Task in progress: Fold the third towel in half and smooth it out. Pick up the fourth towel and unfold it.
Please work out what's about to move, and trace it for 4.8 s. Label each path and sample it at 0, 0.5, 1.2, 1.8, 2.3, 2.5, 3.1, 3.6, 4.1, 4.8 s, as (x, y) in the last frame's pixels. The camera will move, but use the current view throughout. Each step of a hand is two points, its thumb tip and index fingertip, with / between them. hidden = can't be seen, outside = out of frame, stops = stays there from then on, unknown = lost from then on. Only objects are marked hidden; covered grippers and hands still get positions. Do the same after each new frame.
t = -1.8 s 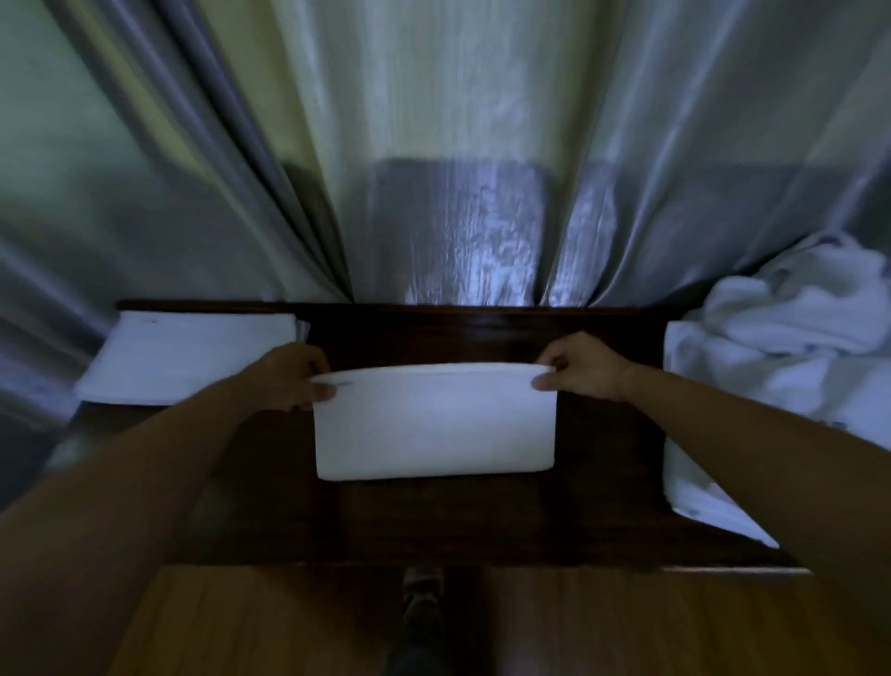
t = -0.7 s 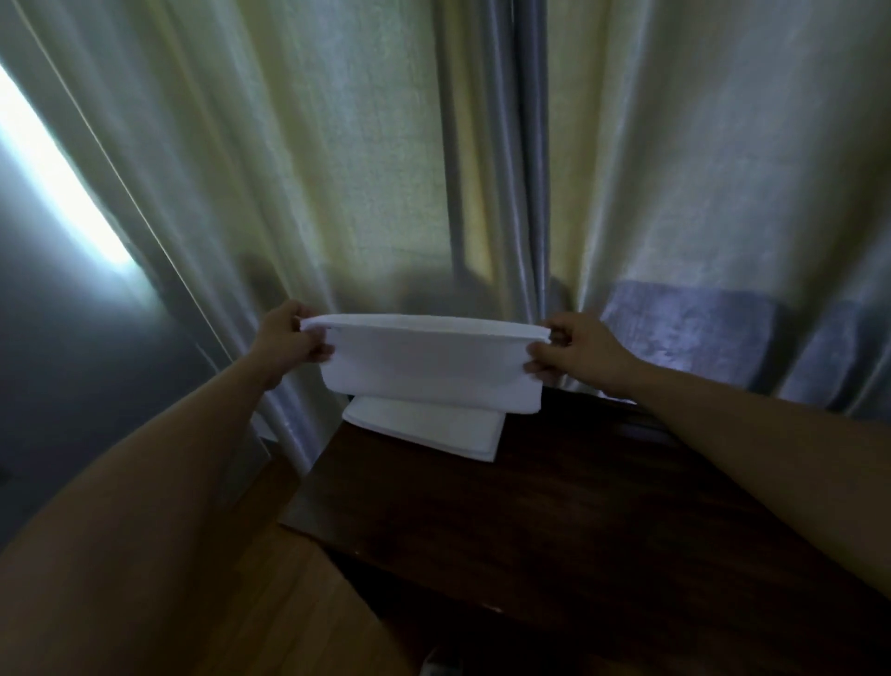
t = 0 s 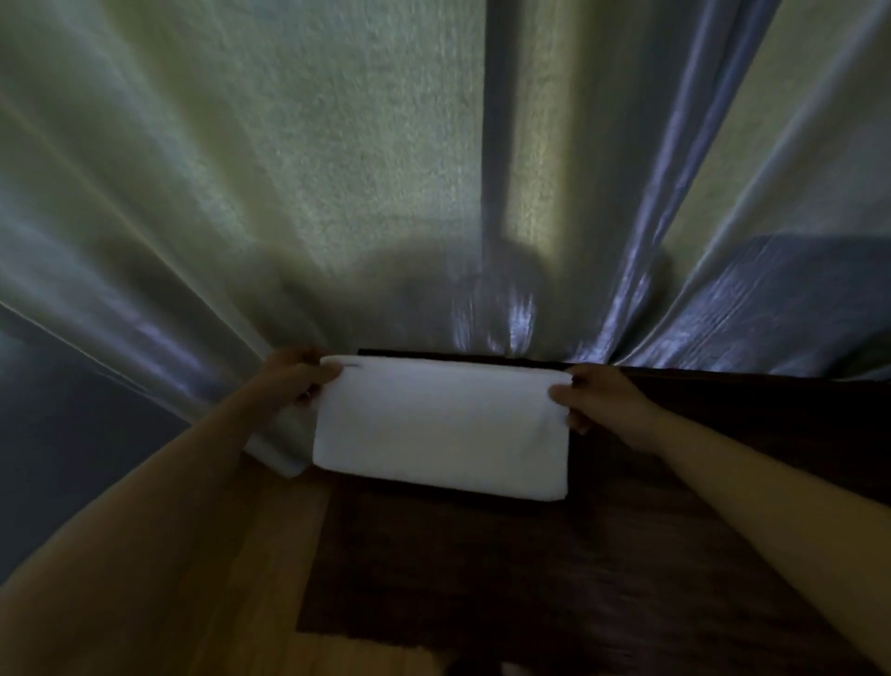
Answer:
white towel with small label: (443, 426) (452, 419) (450, 409) stops
left hand: (336, 369)/(330, 374) (363, 377)/(352, 394) (445, 423)/(438, 378) (427, 428)/(405, 367) (421, 432)/(401, 364) (458, 402)/(431, 348) (865, 423)/(829, 388) outside outside outside
right hand: (550, 390)/(557, 387) (545, 386)/(551, 402) (447, 426)/(450, 382) (475, 432)/(481, 381) (470, 435)/(476, 380) (492, 403)/(499, 374) outside outside outside outside

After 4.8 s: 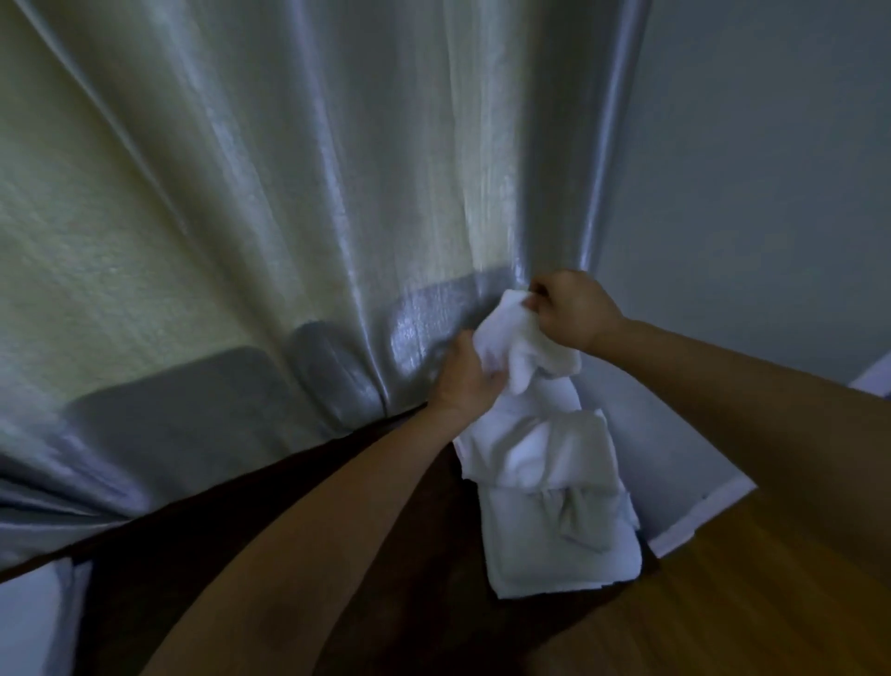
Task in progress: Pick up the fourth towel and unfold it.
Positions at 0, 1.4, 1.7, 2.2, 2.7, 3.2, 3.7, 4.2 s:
plain white towel: (523, 343) (314, 272) (327, 295) (267, 307) (235, 286) (221, 304) (114, 369) outside
left hand: (505, 369)/(480, 345) outside outside (163, 78)/(143, 88) (57, 88)/(93, 115) outside outside outside
right hand: (529, 299)/(539, 309) (240, 66)/(244, 45) (257, 165)/(247, 113) (229, 146)/(235, 153) outside (194, 99)/(190, 77) outside/(271, 89) outside

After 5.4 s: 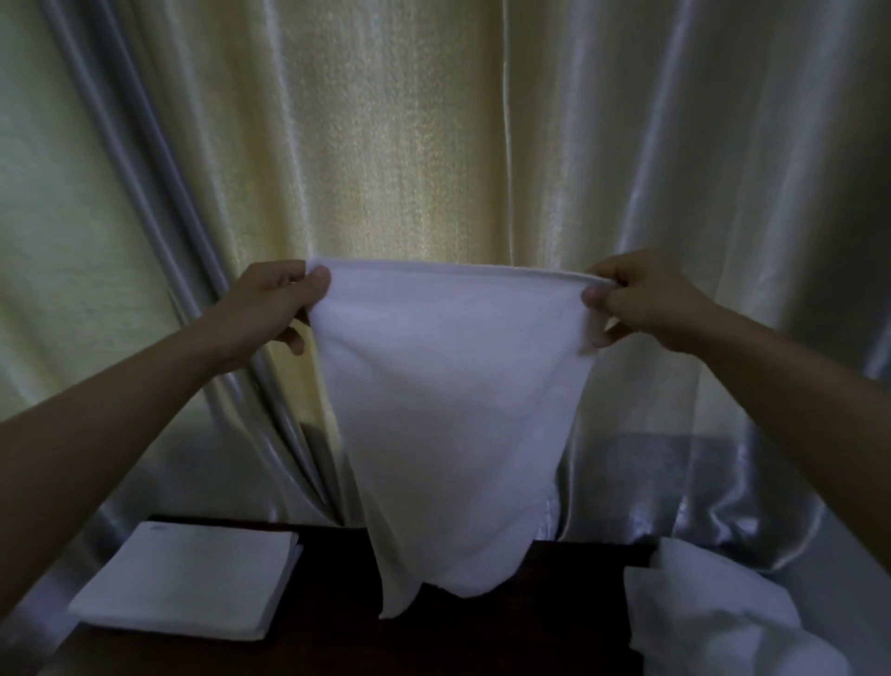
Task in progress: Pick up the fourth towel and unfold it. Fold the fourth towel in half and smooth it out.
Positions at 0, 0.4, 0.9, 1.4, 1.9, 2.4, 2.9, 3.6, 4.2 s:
plain white towel: (452, 411) (451, 448) (459, 369) (452, 473) outside outside outside outside outside
left hand: (329, 272)/(342, 294) (320, 314)/(323, 333) (304, 166)/(312, 188) (265, 344)/(282, 359) outside (369, 617)/(371, 630) (385, 614)/(380, 637) (389, 617)/(389, 617) (370, 604)/(370, 604)
right hand: (589, 297)/(585, 303) (585, 306)/(583, 314) (602, 174)/(598, 185) (640, 326)/(621, 348) (599, 666)/outside (541, 594)/(545, 613) (526, 602)/(529, 612) (519, 600)/(517, 600) (541, 593)/(538, 588)

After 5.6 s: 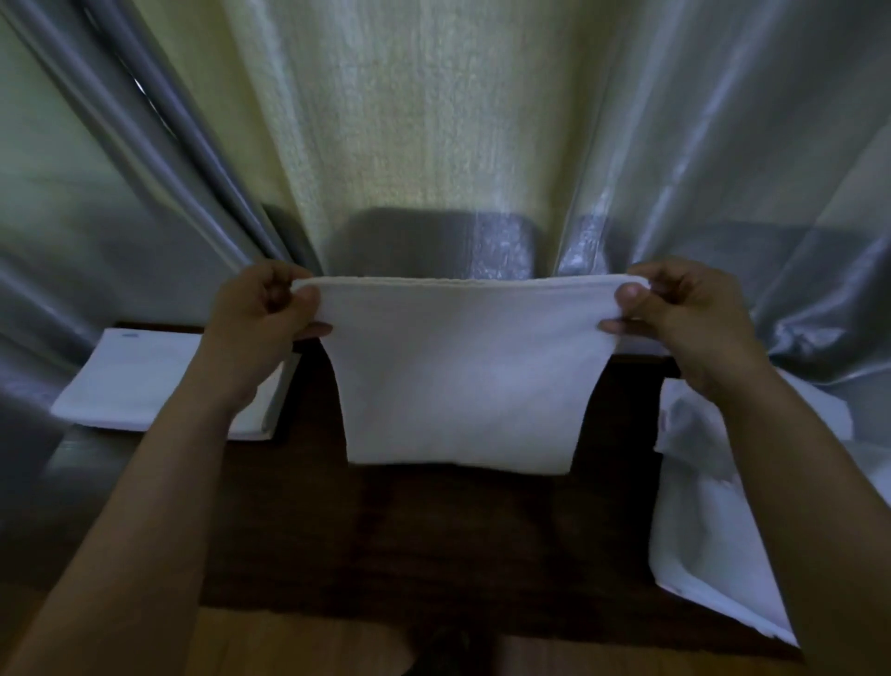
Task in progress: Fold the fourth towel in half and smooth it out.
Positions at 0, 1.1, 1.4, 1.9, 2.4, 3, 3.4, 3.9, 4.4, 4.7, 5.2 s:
plain white towel: (466, 369) (482, 545) (483, 521) (477, 494) (477, 489) (477, 472) stops
left hand: (309, 290)/(310, 284) (338, 636)/(353, 632) (342, 571)/(348, 560) (378, 469)/(375, 450) (387, 454)/(377, 425) (369, 424)/(372, 418) (385, 406)/(373, 400) (465, 482)/(462, 438) (453, 472)/(430, 412) (412, 436)/(399, 394) (453, 488)/(440, 419)
right hand: (625, 288)/(620, 284) (609, 632)/(603, 644) (611, 570)/(609, 578) (577, 496)/(571, 498) (572, 492)/(566, 492) (578, 438)/(576, 439) (565, 426)/(565, 434) (463, 481)/(471, 438) (494, 470)/(507, 424) (532, 449)/(534, 411) (500, 480)/(511, 429)

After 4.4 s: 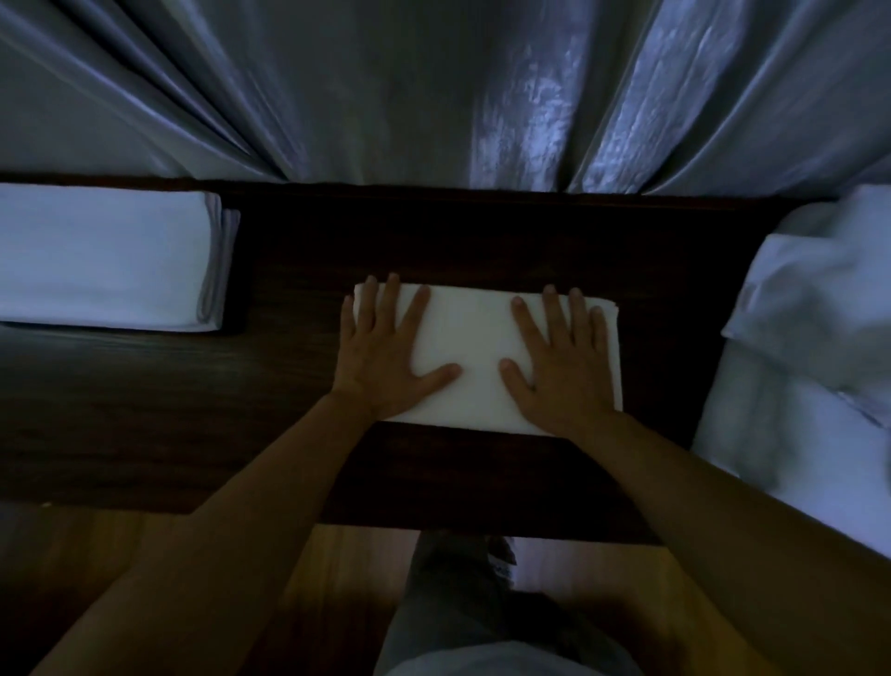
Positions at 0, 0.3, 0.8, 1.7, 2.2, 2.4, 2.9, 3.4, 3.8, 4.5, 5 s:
plain white towel: (480, 360) (480, 360) (480, 360) (480, 358) (421, 364) (315, 453) outside outside outside (45, 253) (47, 247)
left hand: (453, 366)/(421, 290) (398, 323)/(379, 266) (454, 385)/(435, 298) (379, 305)/(375, 290) (184, 324)/(178, 295) outside outside outside outside outside outside
right hand: (505, 362)/(524, 303) (557, 336)/(562, 284) (513, 373)/(529, 309) (590, 320)/(596, 302) (643, 296)/(636, 264) (597, 314)/(584, 270) (140, 224)/(170, 205) outside/(8, 113) (5, 183)/(29, 181) (165, 208)/(196, 223) (179, 210)/(211, 225)

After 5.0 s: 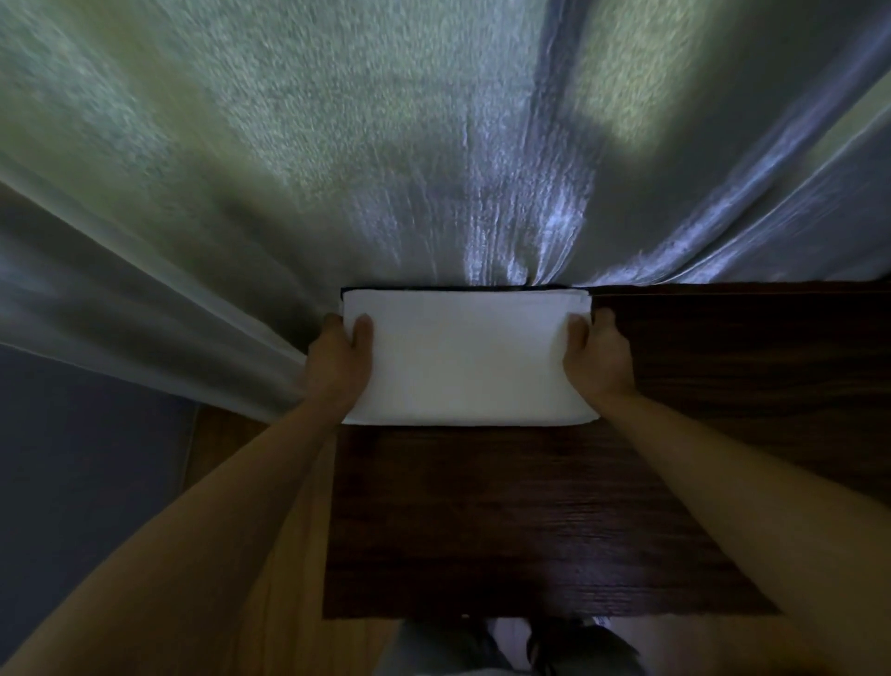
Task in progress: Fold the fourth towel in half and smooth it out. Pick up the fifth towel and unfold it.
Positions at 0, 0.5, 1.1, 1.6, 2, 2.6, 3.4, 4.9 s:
left hand: (363, 316)/(351, 335) (359, 315)/(336, 318) (443, 367)/(415, 298) (458, 373)/(441, 308) (430, 373)/(410, 303) (538, 301)/(516, 288) outside outside
right hand: (577, 318)/(588, 327) (577, 326)/(596, 313) (494, 357)/(498, 301) (491, 366)/(493, 309) (508, 360)/(513, 304) (592, 322)/(589, 309) outside outside

